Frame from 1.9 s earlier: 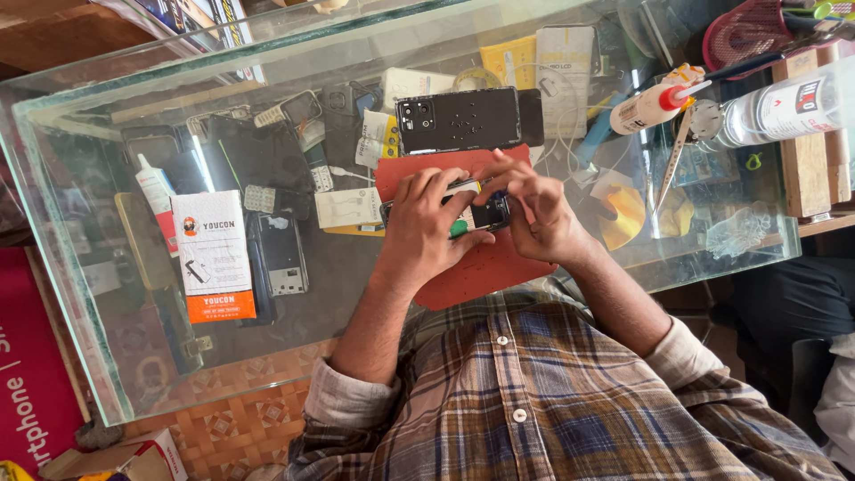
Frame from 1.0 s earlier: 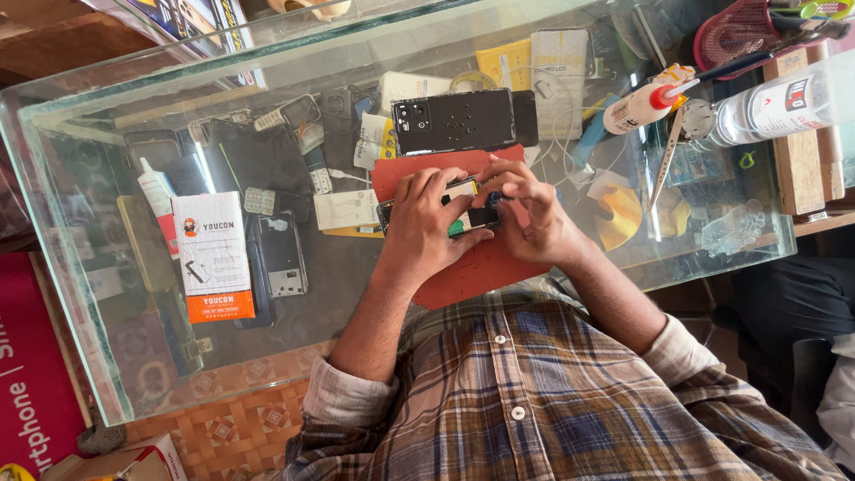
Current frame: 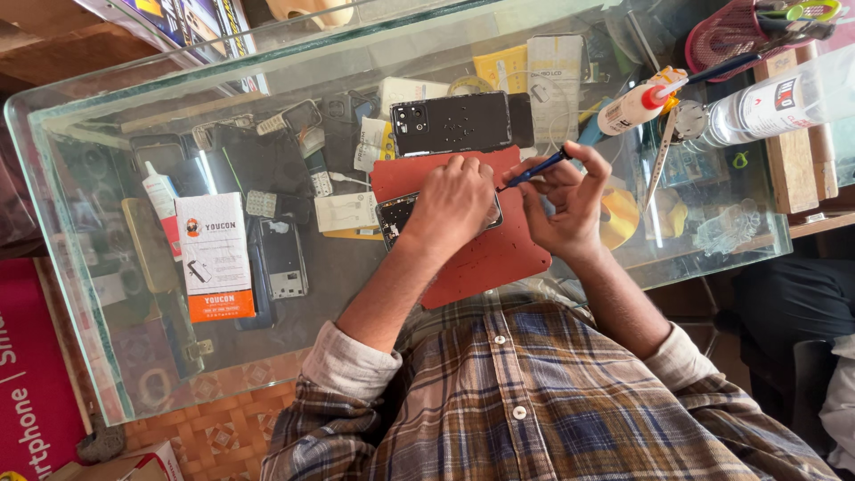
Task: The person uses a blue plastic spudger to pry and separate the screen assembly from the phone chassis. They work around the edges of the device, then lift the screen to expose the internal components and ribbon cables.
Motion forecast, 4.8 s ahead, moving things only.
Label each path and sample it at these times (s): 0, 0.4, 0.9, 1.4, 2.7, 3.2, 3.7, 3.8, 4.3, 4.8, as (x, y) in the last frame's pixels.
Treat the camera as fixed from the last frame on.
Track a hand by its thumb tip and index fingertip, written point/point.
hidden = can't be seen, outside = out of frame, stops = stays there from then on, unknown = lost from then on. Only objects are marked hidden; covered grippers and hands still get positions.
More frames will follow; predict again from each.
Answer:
blue precision screwdriver: (536, 170) (515, 176) (483, 189) (502, 185) (508, 180) (548, 164) (554, 163) (550, 164) (511, 158) (493, 173)
left hand: (481, 200)/(473, 186) (445, 140)/(446, 129) (434, 136)/(438, 128) (482, 221)/(475, 189) (471, 208)/(477, 190) (491, 204)/(488, 186) (463, 141)/(458, 144) (454, 136)/(455, 131) (463, 194)/(457, 178) (458, 199)/(459, 180)
right hand: (525, 187)/(566, 148) (504, 193)/(536, 159) (488, 196)/(489, 180) (492, 200)/(519, 164) (499, 199)/(528, 162) (532, 181)/(580, 134) (538, 182)/(589, 133) (535, 185)/(581, 136) (508, 172)/(536, 136) (493, 187)/(512, 167)

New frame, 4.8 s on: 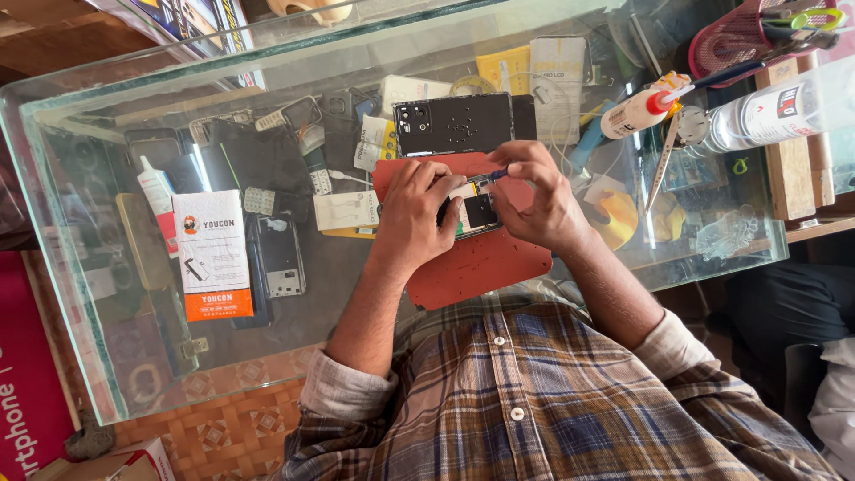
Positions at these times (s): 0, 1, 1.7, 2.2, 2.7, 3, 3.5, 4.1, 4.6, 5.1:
blue precision screwdriver: (496, 175) (504, 159) (501, 165) (503, 165) (549, 157) (572, 160) (543, 167) (504, 162) (497, 167) (483, 175)
left hand: (458, 200)/(460, 181) (460, 199)/(461, 181) (459, 200)/(461, 181) (459, 200)/(461, 181) (483, 181)/(481, 177) (481, 172)/(478, 163) (453, 131)/(455, 123) (443, 202)/(451, 190) stops
right hand: (494, 188)/(515, 169) (486, 165)/(512, 133) (494, 177)/(508, 148) (487, 185)/(521, 146) (534, 172)/(575, 139) (554, 177)/(604, 137) (530, 184)/(570, 146) (497, 179)/(526, 147) (493, 178)/(515, 154) (481, 181)/(492, 164)

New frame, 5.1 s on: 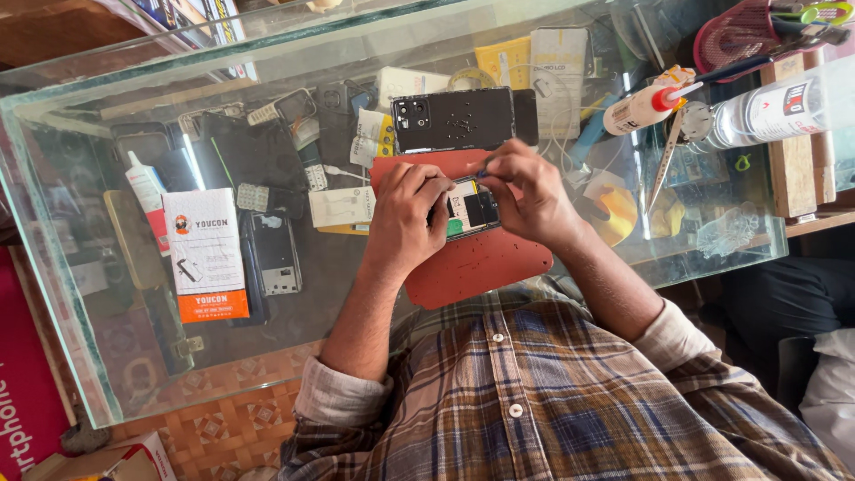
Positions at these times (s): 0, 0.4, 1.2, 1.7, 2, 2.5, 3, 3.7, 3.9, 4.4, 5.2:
blue precision screwdriver: (484, 172) (450, 279) (522, 156) (500, 162) (485, 176) (486, 167) (486, 170) (492, 160) (494, 164) (545, 168) (512, 184)
left hand: (443, 199)/(449, 188) (440, 198)/(452, 173) (478, 248)/(459, 185) (482, 245)/(462, 180) (482, 244)/(462, 181) (482, 245)/(463, 184) (478, 240)/(475, 187) (478, 238)/(475, 187) (477, 240)/(473, 194) (472, 179)/(468, 171) (467, 166)/(460, 170)
right hand: (481, 178)/(492, 162) (484, 201)/(467, 179) (509, 173)/(556, 138) (495, 175)/(523, 142) (488, 185)/(503, 156) (477, 176)/(491, 143) (486, 179)/(497, 146) (491, 178)/(508, 137) (488, 173)/(506, 141) (534, 180)/(573, 141) (497, 201)/(531, 163)

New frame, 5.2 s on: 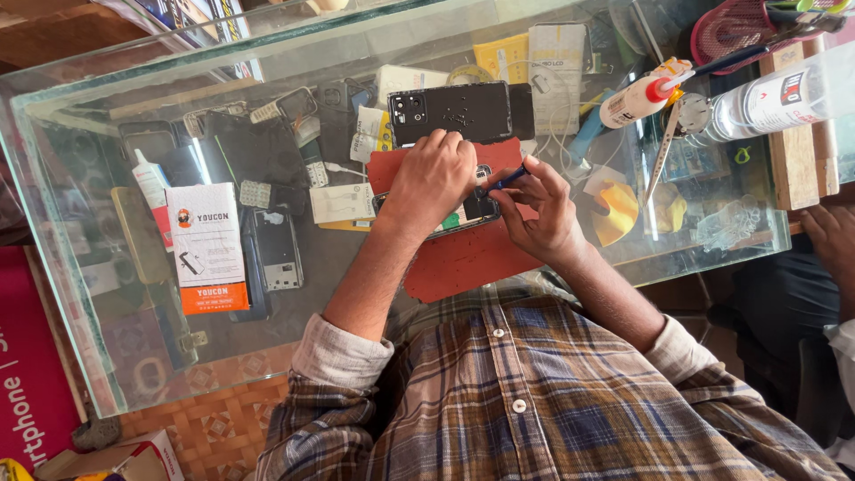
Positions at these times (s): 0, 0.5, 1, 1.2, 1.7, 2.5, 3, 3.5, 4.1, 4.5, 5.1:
blue precision screwdriver: (509, 178) (491, 189) (483, 192) (483, 191) (483, 189) (483, 195) (494, 179) (506, 181) (608, 151) (600, 143) (615, 164)
left hand: (466, 162)/(459, 166) (464, 163)/(461, 162) (467, 150)/(457, 156) (462, 128)/(455, 131) (378, 162)/(391, 151) (350, 178)/(366, 168) (372, 180)/(384, 174) (471, 210)/(461, 197) (474, 188)/(466, 187) (437, 121)/(445, 114) (462, 228)/(440, 179)
right hand: (495, 196)/(527, 156) (482, 199)/(502, 177) (476, 203)/(485, 177) (489, 205)/(484, 189) (479, 202)/(493, 168) (494, 201)/(495, 181) (481, 195)/(499, 154) (504, 193)/(523, 156) (616, 174)/(617, 157) (587, 180)/(591, 160) (522, 223)/(528, 194)

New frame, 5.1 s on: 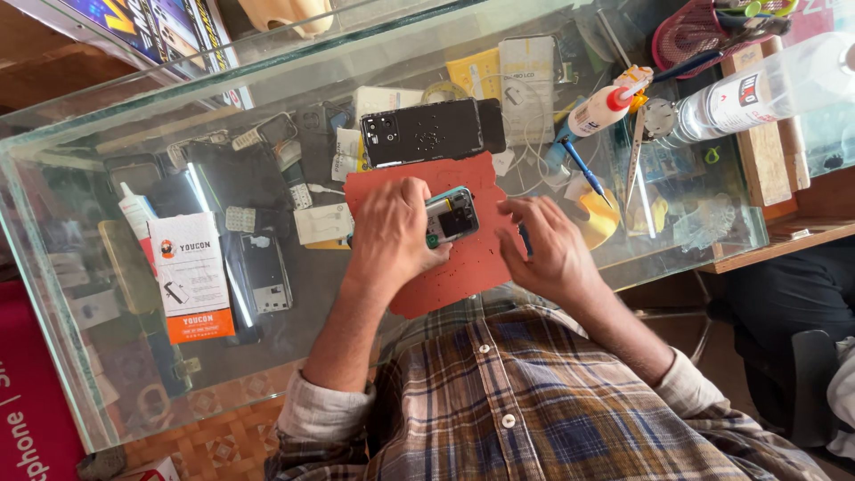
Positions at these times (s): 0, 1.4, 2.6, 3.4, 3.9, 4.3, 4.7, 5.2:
opened smartphone chassis: (434, 220) (421, 209) (431, 229) (467, 260) (499, 250) (536, 284) (625, 302) (665, 299)
left hand: (446, 242)/(420, 194) (387, 184)/(408, 200) (382, 178)/(416, 196) (498, 277)/(447, 242) (528, 257)/(509, 201) (541, 295)/(573, 233) (629, 326)/(687, 268) (672, 327)/(710, 262)
right hand: (503, 234)/(506, 205) (460, 273)/(461, 239) (494, 269)/(462, 247) (486, 266)/(492, 242) (494, 275)/(522, 256) (567, 311)/(564, 278) (723, 224)/(731, 227) (726, 182)/(716, 192)

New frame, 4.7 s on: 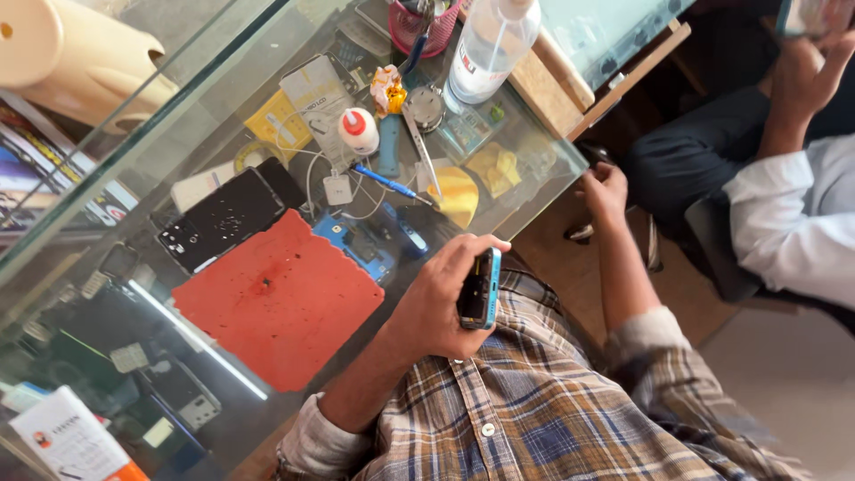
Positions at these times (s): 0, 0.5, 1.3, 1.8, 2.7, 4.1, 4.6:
opened smartphone chassis: (478, 289) (523, 260) (551, 249) (553, 237) (551, 236) (351, 315) (322, 322)
white string with ejector pin: hidden hidden (614, 178) (643, 152) (636, 155) hidden hidden
left hand: (489, 309)/(502, 242) (536, 287)/(535, 216) (566, 269)/(576, 207) (556, 263)/(574, 195) (555, 253)/(570, 189) (416, 303)/(376, 249) (385, 308)/(334, 263)
right hand: (580, 144)/(591, 143) (569, 103)/(565, 115) (621, 241)/(601, 235) (629, 205)/(618, 195) (600, 202)/(603, 194) (411, 266)/(415, 268) (380, 261)/(374, 263)

